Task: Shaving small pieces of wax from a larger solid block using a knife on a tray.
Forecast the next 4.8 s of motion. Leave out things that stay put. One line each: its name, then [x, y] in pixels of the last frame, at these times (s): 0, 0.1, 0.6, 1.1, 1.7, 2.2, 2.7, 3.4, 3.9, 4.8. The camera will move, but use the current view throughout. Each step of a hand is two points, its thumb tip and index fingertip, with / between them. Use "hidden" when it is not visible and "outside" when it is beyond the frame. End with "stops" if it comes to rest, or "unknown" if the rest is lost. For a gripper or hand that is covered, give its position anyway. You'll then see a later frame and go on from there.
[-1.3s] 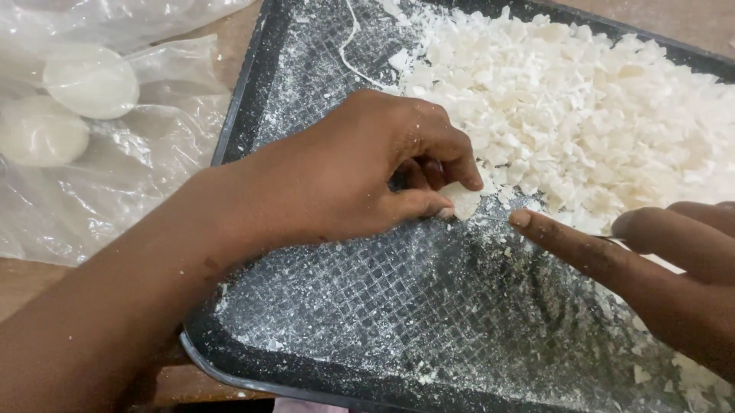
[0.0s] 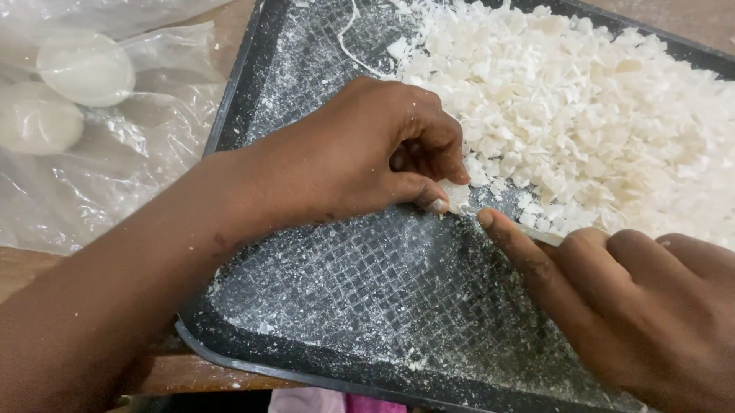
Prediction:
small white wax chunk: [455, 196] [454, 196] [452, 193] [453, 195] [446, 196] [468, 210] [454, 194] [475, 196] [475, 196] [466, 198]
thin metal knife: [534, 233] [534, 232] [530, 229] [527, 218] [521, 234] [527, 218] [517, 228] [530, 220] [536, 223] [520, 232]
left hand: [446, 200]/[446, 181] [446, 198]/[444, 180] [441, 194]/[441, 178] [443, 193]/[447, 179] [436, 204]/[447, 184] [444, 214]/[459, 194] [451, 221]/[474, 185] [459, 204]/[483, 182] [458, 204]/[490, 179] [456, 206]/[478, 182]
right hand: [583, 275]/[500, 250] [583, 270]/[497, 245] [579, 273]/[498, 245] [579, 256]/[497, 223] [540, 255]/[493, 232] [565, 269]/[510, 210] [562, 266]/[514, 209] [571, 270]/[500, 227] [570, 260]/[497, 224] [557, 280]/[490, 246]

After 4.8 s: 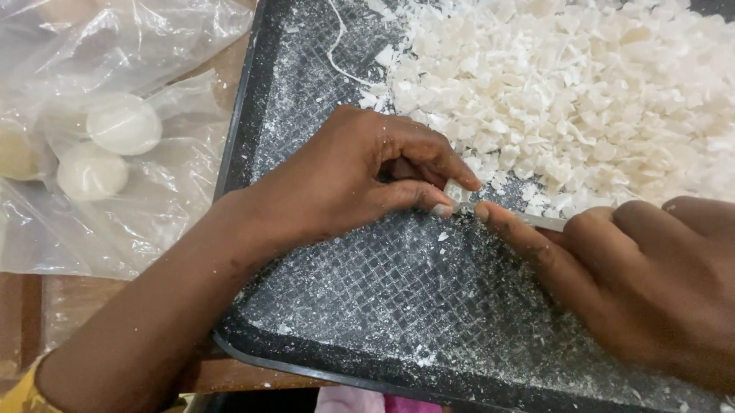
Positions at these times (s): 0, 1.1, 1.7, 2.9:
small white wax chunk: [457, 195] [461, 197] [460, 199] [446, 206]
left hand: [448, 204]/[469, 178] [453, 215]/[465, 187] [449, 215]/[463, 190] [448, 239]/[459, 191]
right hand: [582, 268]/[506, 237] [630, 224]/[611, 200] [621, 274]/[599, 228] [587, 257]/[617, 253]

